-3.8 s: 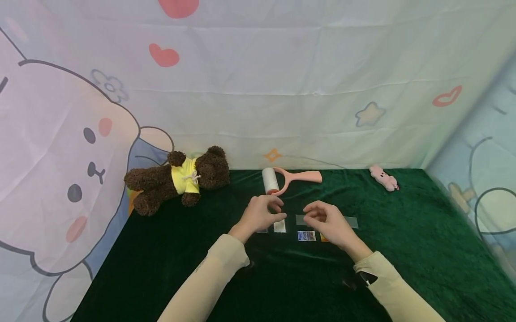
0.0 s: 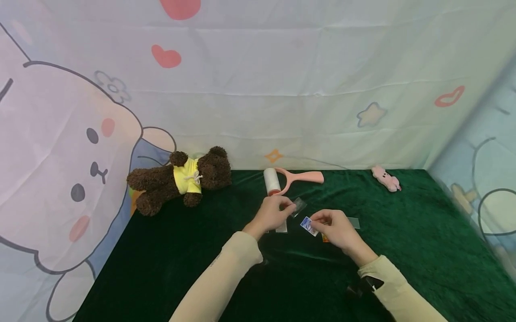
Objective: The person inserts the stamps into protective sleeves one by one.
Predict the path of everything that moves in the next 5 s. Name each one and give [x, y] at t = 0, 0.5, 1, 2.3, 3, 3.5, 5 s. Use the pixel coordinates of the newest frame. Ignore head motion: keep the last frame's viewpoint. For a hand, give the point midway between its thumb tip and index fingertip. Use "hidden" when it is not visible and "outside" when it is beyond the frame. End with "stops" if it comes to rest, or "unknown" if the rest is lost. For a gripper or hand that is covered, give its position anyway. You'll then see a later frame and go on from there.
blue and white patterned stamp: [309, 225] [306, 219] [304, 213] [297, 211] [296, 214] [296, 213] [290, 212]
clear plastic sleeve: [298, 207] [291, 211] [286, 212] [288, 213] [291, 216] [291, 216] [288, 212]
left hand: [292, 205] [286, 205] [281, 208] [282, 212] [284, 214] [284, 212] [288, 212]
right hand: [305, 218] [303, 211] [299, 206] [297, 203] stops

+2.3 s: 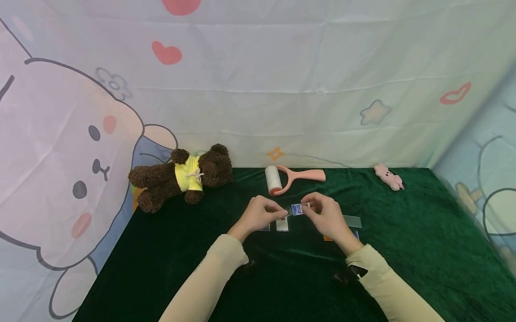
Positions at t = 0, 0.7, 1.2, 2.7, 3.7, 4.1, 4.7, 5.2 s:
clear plastic sleeve: [289, 211] [292, 214] [292, 214] [289, 211] [294, 214] [296, 217] [298, 212] [299, 217]
right hand: [298, 202] [296, 203] [295, 202] [296, 204] [296, 203] [297, 202] [305, 201] [309, 202]

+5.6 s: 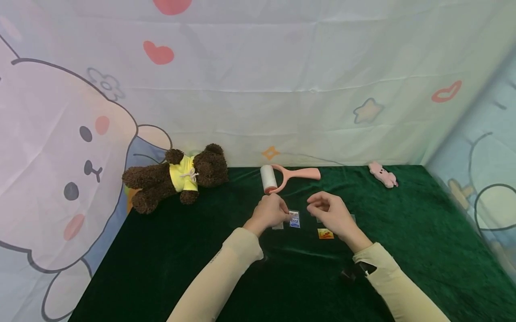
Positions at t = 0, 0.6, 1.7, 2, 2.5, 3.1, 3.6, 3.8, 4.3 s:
left hand: [287, 213] [287, 215] [296, 206] [300, 207] [307, 209] [313, 209] stops
right hand: [303, 201] [304, 202] [316, 211] [318, 217] [321, 224] stops

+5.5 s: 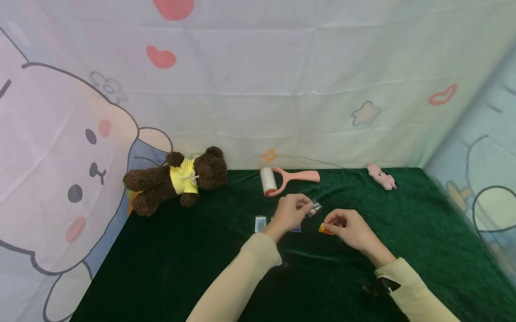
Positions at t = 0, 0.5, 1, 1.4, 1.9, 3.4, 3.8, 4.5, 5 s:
yellow and orange stamp: [326, 229] [322, 217] [315, 211] [312, 209] [308, 205] [305, 202] [305, 205] stops
clear plastic sleeve: [314, 209] [304, 209] [297, 212] [295, 211] [296, 210] [295, 213] [295, 213] stops
left hand: [308, 203] [299, 204] [293, 209] stops
right hand: [319, 220] [316, 208] [310, 204] [308, 202] [306, 202] [305, 197] [305, 199] stops

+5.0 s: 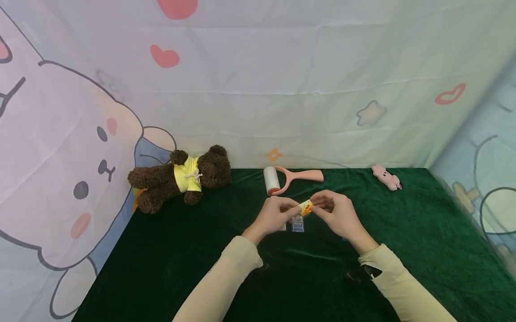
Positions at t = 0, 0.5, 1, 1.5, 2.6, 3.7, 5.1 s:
yellow and orange stamp: [306, 207] [304, 210] [304, 209] [303, 209] [308, 214] [314, 221] [316, 224]
clear plastic sleeve: [302, 210] [301, 211] [301, 209] [302, 209] [308, 214] [314, 220] [316, 224]
left hand: [297, 206] [298, 205] [300, 209] [301, 207] [303, 205] [307, 212] [308, 210]
right hand: [306, 201] [304, 205] [304, 204] [304, 203] [308, 205] [325, 208] [334, 215]

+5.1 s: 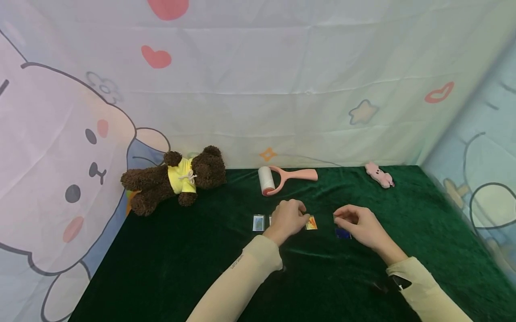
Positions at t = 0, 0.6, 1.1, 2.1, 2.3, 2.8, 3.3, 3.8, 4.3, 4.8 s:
clear plastic sleeve: [345, 219] [345, 219] [345, 219] [344, 218] [344, 218] [343, 215] [341, 205] [328, 204] [316, 204] [307, 205]
left hand: [303, 209] [321, 208] [330, 207] [335, 210] [335, 210] [333, 207] [332, 203] [322, 203] [310, 202] [303, 202]
right hand: [329, 213] [336, 221] stops

